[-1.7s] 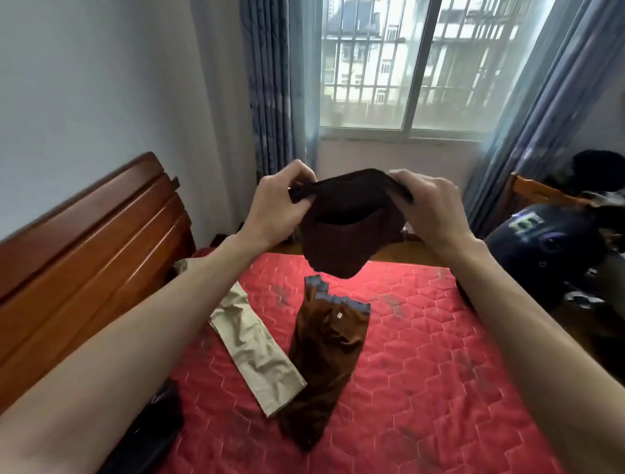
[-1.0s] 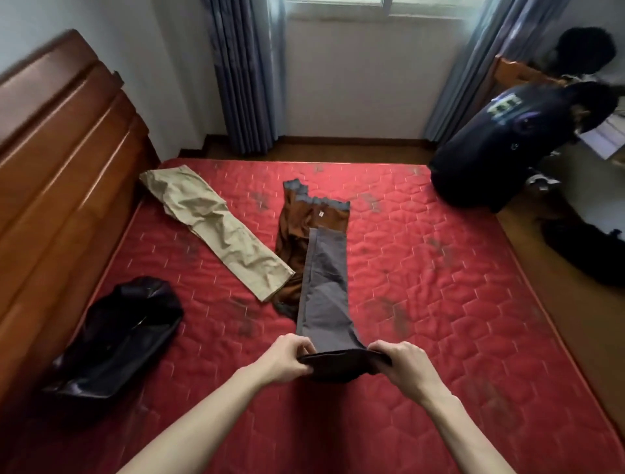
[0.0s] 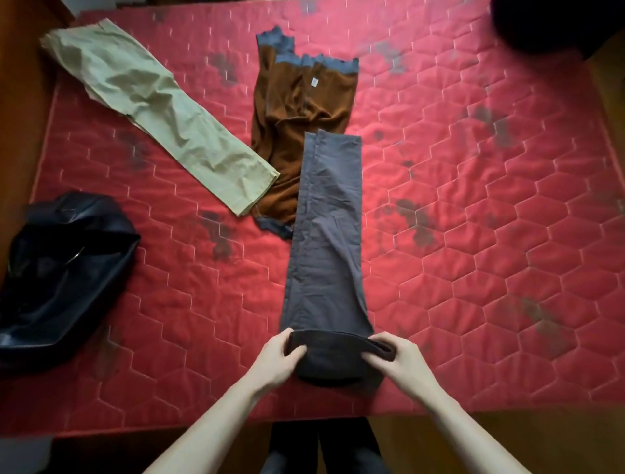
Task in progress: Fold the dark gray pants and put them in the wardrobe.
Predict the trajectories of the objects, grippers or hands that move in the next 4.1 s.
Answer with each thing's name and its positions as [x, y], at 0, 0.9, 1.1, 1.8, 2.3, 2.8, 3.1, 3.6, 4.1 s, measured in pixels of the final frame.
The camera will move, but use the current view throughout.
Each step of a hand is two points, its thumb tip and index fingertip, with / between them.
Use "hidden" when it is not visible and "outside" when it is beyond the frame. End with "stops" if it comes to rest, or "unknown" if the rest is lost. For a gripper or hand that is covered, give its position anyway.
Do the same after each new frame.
dark gray pants: [328, 264] [327, 268] [326, 267] [326, 276] [326, 276] [325, 279] [328, 279] [333, 264] [332, 253]
left hand: [303, 348]/[305, 347] [292, 350]/[283, 339] [310, 345]/[310, 318] [309, 346]/[316, 319] [280, 339]/[301, 322] [291, 354]/[304, 324] [289, 329]/[292, 321] [300, 302]/[299, 292] [321, 293]/[322, 269]
right hand: [364, 360]/[365, 349] [352, 341]/[364, 337] [337, 339]/[343, 315] [344, 343]/[339, 319] [393, 355]/[359, 331] [363, 339]/[340, 329] [358, 340]/[349, 323] [366, 297]/[367, 296] [344, 288]/[347, 264]

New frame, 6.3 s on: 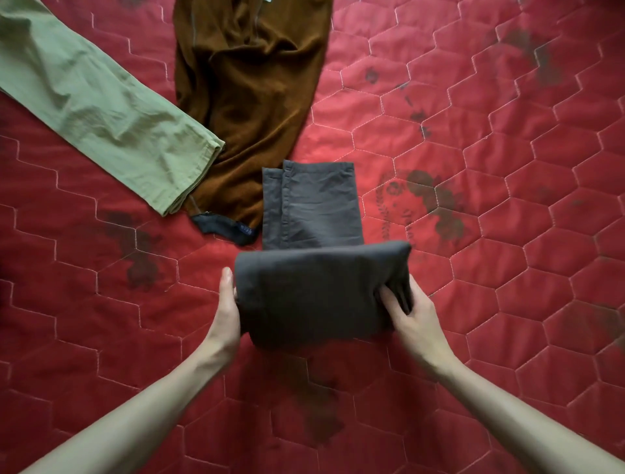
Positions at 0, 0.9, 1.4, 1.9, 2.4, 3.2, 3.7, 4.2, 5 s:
dark gray pants: [320, 274] [321, 262] [323, 266] [325, 283] [318, 290] [321, 289] [320, 293] [322, 293] [306, 306]
left hand: [234, 268]/[269, 274] [272, 290]/[291, 260] [246, 297]/[293, 265] [276, 264]/[289, 282] [242, 308]/[283, 290] [267, 288]/[275, 280] [298, 280]/[291, 249] [302, 285]/[249, 262] [287, 311]/[267, 293]
right hand: [379, 287]/[380, 283] [360, 313]/[347, 273] [392, 272]/[361, 253] [383, 288]/[359, 273] [393, 303]/[356, 288] [373, 287]/[371, 285] [325, 276]/[330, 243] [343, 275]/[394, 246] [329, 289]/[343, 272]

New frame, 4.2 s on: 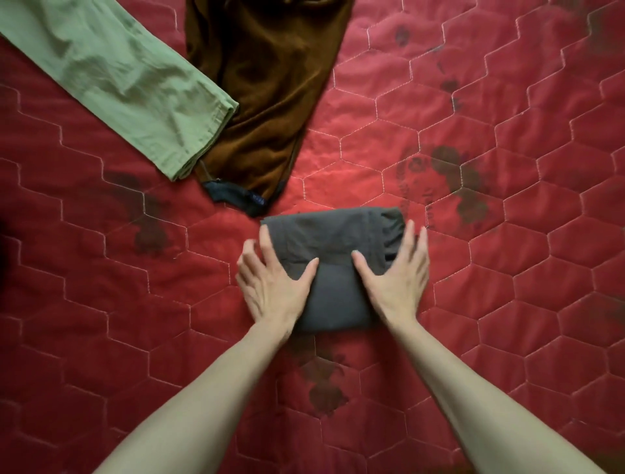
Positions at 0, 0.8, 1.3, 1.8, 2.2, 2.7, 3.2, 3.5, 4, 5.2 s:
dark gray pants: [334, 269] [318, 282] [327, 303] hidden hidden hidden hidden hidden hidden hidden
left hand: [314, 260]/[260, 233] [298, 285]/[278, 266] [226, 325]/[147, 221] unknown
right hand: [358, 252]/[412, 226] [343, 265]/[358, 250] [415, 233]/[402, 194] unknown

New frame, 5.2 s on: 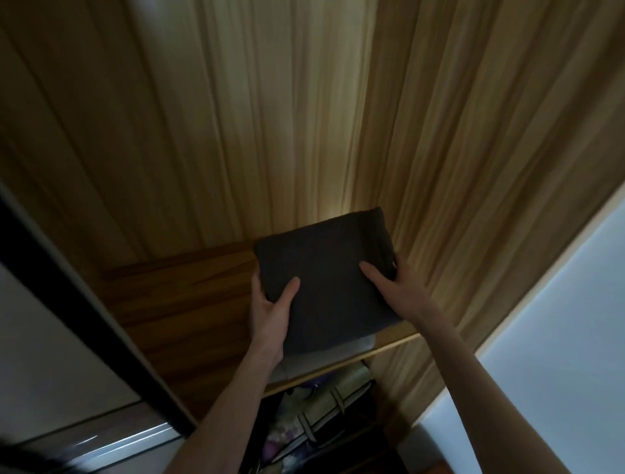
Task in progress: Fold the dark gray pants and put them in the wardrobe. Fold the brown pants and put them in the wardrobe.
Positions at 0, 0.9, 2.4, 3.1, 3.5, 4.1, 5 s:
dark gray pants: [327, 281] [311, 314] [264, 337] [264, 337] hidden hidden hidden
left hand: [297, 274]/[263, 259] [282, 313]/[261, 295] [329, 405]/[342, 350] unknown
right hand: [362, 260]/[373, 250] [342, 299]/[357, 279] outside/[512, 441] unknown

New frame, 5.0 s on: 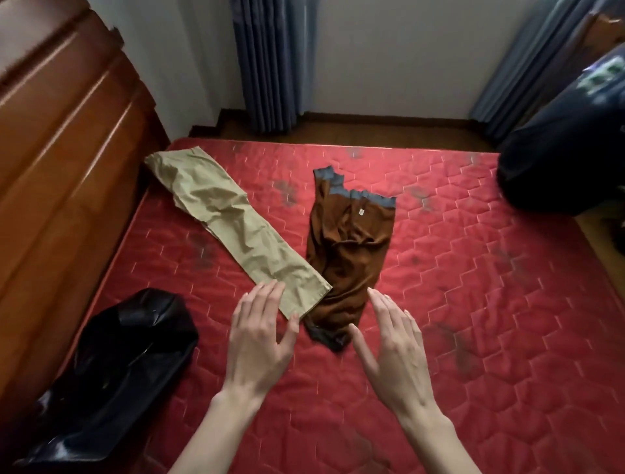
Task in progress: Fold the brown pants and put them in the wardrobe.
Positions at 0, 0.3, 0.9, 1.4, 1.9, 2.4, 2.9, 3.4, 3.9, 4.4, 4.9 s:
brown pants with gray trim: [349, 249] [349, 249] [349, 249] [346, 255] [370, 279] [392, 333] [361, 295] [278, 315] [271, 327] [310, 288] [334, 264]
left hand: [296, 312]/[282, 284] [315, 325]/[307, 308] [316, 339]/[319, 328] [326, 325]/[329, 325] [376, 311]/[379, 315] [410, 261]/[403, 276] [358, 149]/[345, 176] [335, 81]/[327, 119] [244, 68]/[240, 121] [212, 231]/[196, 190] [171, 168]/[198, 128]
right hand: [351, 326]/[370, 290] [345, 338]/[355, 313] [332, 349]/[345, 329] [355, 334]/[354, 327] [411, 326]/[411, 309] [450, 355]/[459, 337] [536, 306]/[519, 298] [402, 278]/[380, 227] [320, 315]/[305, 285] [411, 231]/[422, 187] [521, 142]/[571, 118]

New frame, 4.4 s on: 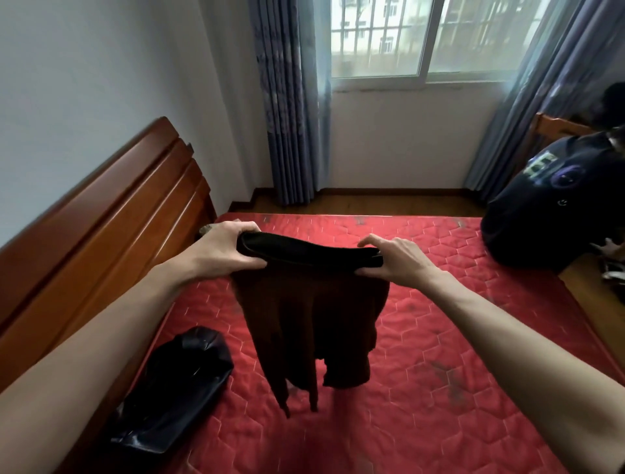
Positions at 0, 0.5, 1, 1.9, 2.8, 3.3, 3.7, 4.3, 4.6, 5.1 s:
brown pants with gray trim: [312, 308] [324, 292] [330, 287] [322, 286] [363, 286] [357, 287] [353, 289] [347, 327] [338, 326] [337, 295]
left hand: [268, 265]/[263, 251] [256, 244]/[264, 230] [273, 217]/[260, 226] [257, 212]/[253, 213] [292, 242]/[288, 221] [276, 214]/[281, 215] [299, 216]/[304, 217] [346, 231]/[359, 235] [355, 221]/[355, 231] [334, 202]/[350, 207]
right hand: [356, 269]/[363, 248] [375, 233]/[384, 226] [402, 210]/[398, 166] [391, 214]/[383, 211] [413, 172]/[411, 192] [414, 200]/[411, 206] [415, 195]/[417, 205] [351, 245]/[359, 245] [341, 253]/[337, 223] [348, 224]/[342, 218]

